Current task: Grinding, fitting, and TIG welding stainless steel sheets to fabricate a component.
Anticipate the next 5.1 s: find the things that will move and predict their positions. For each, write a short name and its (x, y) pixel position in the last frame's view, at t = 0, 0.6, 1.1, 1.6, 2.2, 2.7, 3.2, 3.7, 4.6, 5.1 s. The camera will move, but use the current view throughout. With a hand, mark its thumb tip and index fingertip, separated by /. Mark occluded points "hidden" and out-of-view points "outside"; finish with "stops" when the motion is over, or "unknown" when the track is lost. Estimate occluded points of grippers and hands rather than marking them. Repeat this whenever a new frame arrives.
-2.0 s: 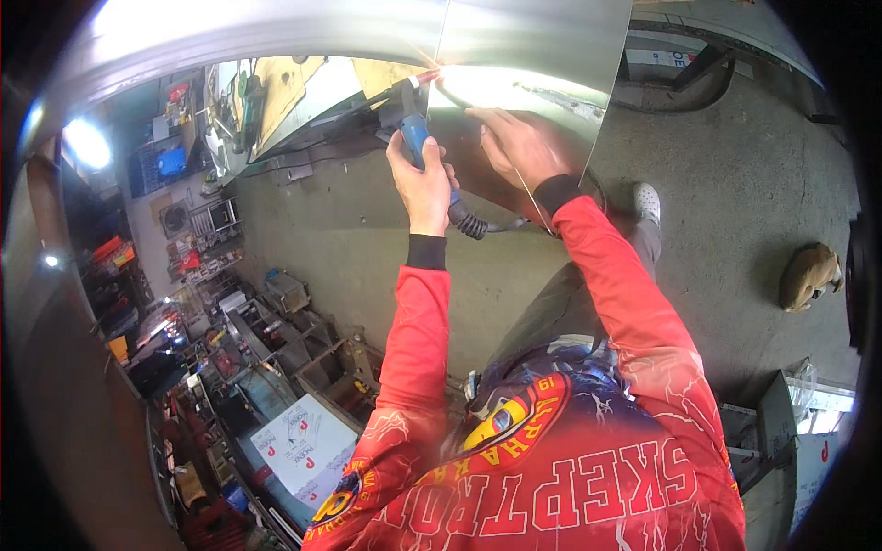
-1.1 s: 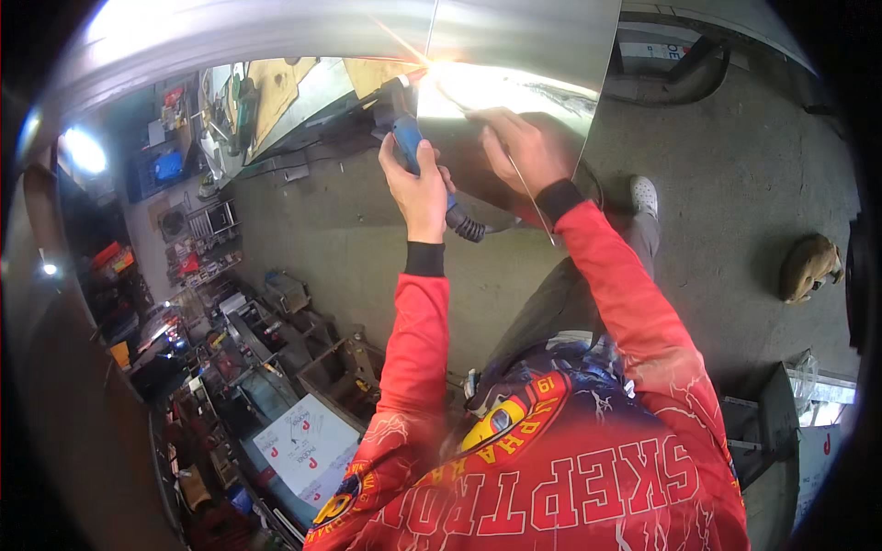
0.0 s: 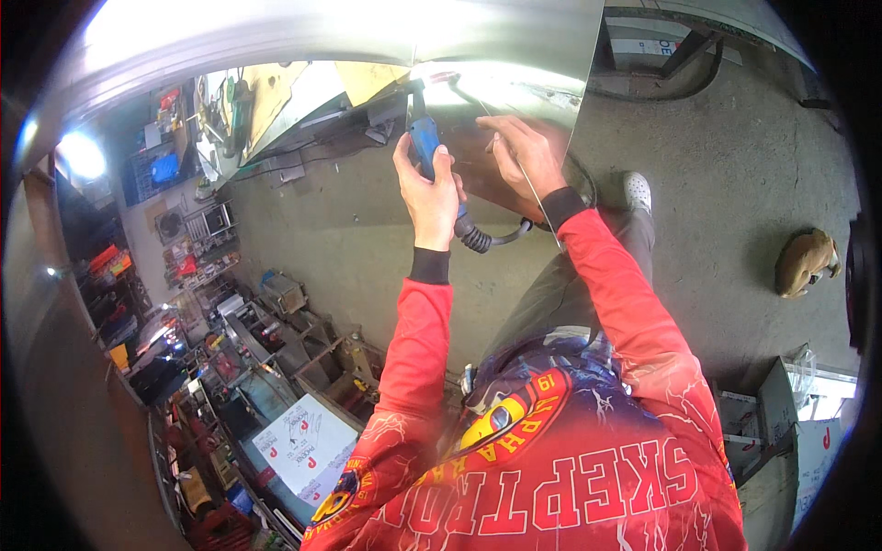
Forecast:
blue TIG welding torch: (425, 139) (426, 141) (428, 143) (428, 141) (415, 154) (405, 165) (399, 180) (409, 170) (467, 155) (472, 154)
thin metal filler rod: (525, 176) (528, 179) (530, 182) (527, 179) (528, 180) (529, 181) (527, 184) (517, 180) (557, 183) (559, 186)
left hand: (443, 149)/(411, 136) (446, 156)/(415, 138) (448, 153)/(417, 139) (447, 153)/(413, 138) (443, 161)/(406, 141) (424, 173)/(395, 164) (418, 186)/(383, 177) (426, 182)/(392, 169) (485, 169)/(449, 151) (491, 170)/(456, 148)
right hand: (497, 139)/(484, 122) (501, 145)/(488, 127) (504, 141)/(494, 137) (501, 142)/(491, 133) (508, 152)/(496, 146) (505, 146)/(495, 140) (504, 153)/(493, 140) (495, 154)/(485, 136) (546, 179)/(548, 171) (546, 175)/(546, 166)

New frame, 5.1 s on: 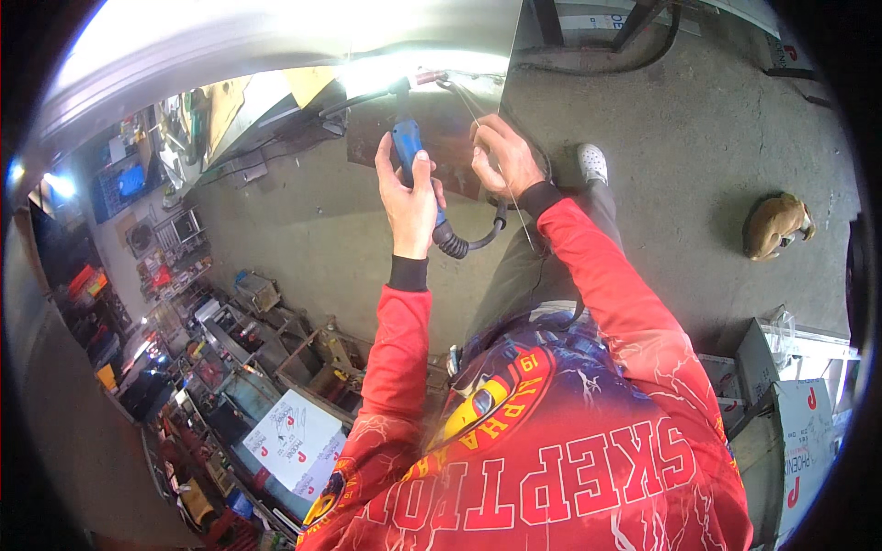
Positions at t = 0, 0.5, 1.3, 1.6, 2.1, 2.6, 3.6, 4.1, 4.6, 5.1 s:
blue TIG welding torch: (408, 141) (412, 139) (417, 137) (406, 143) (391, 283) (419, 303) (221, 261) (185, 98) (228, 74) (228, 74)
thin metal filler rod: (495, 163) (498, 163) (504, 163) (496, 164) (480, 155) (511, 191) hidden hidden hidden hidden
teal angle grinder with green disc: (196, 127) (196, 127) (196, 127) (196, 127) (196, 127) (196, 127) (196, 127) (196, 127) (196, 127) (204, 111)
left hand: (425, 153)/(393, 136) (428, 155)/(394, 136) (436, 147)/(408, 133) (425, 156)/(396, 142) (405, 285)/(387, 284) (417, 290)/(407, 290) (229, 299)/(213, 279) (287, 262)/(287, 253) (266, 206)/(271, 199) (219, 118)/(205, 109)
right hand: (482, 153)/(481, 145) (486, 158)/(485, 150) (488, 152)/(488, 143) (478, 161)/(481, 151) (468, 159)/(457, 143) (474, 171)/(450, 142) (307, 295)/(300, 273) (198, 115)/(209, 96) (278, 97)/(277, 73) (229, 45)/(237, 35)

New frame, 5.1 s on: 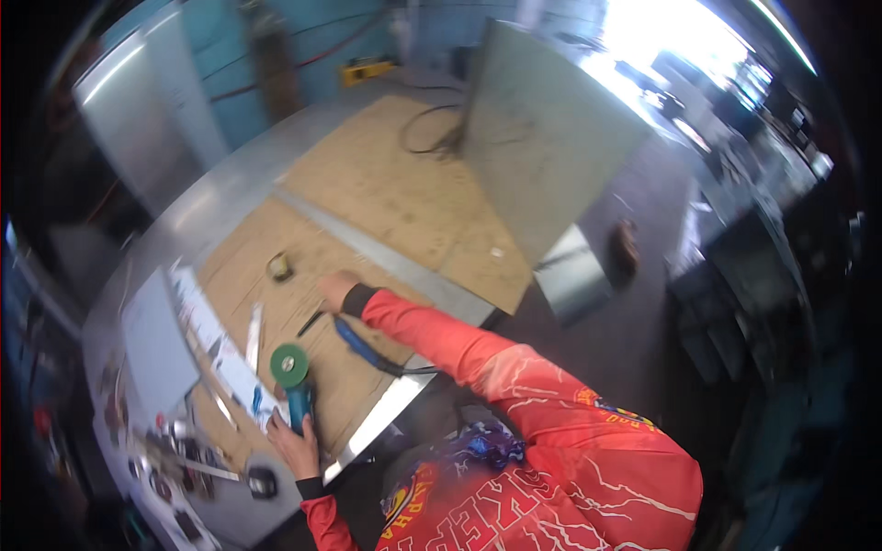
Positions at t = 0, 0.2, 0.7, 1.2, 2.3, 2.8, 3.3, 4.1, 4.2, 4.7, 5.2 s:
teal angle grinder with green disc: (296, 399) (293, 391) (339, 412) (596, 470) (654, 305) (625, 277) (605, 261) (590, 265) (593, 265) (583, 268) (582, 269)
left hand: (303, 421)/(272, 410) (313, 412)/(277, 390) (350, 417)/(338, 408) (591, 494)/(582, 459) (663, 324)/(638, 305) (635, 295)/(607, 272) (620, 270)/(586, 261) (606, 269)/(568, 273) (611, 272)/(574, 270) (605, 273)/(566, 272) (602, 273)/(563, 274)
right hand: (321, 308)/(331, 297) (334, 342)/(340, 327) (497, 447)/(498, 433) (603, 458)/(615, 431) (653, 304)/(634, 312) (618, 274)/(608, 286) (594, 257)/(587, 269) (579, 265)/(572, 274) (582, 264)/(576, 274) (571, 264)/(565, 274) (570, 266)/(563, 276)

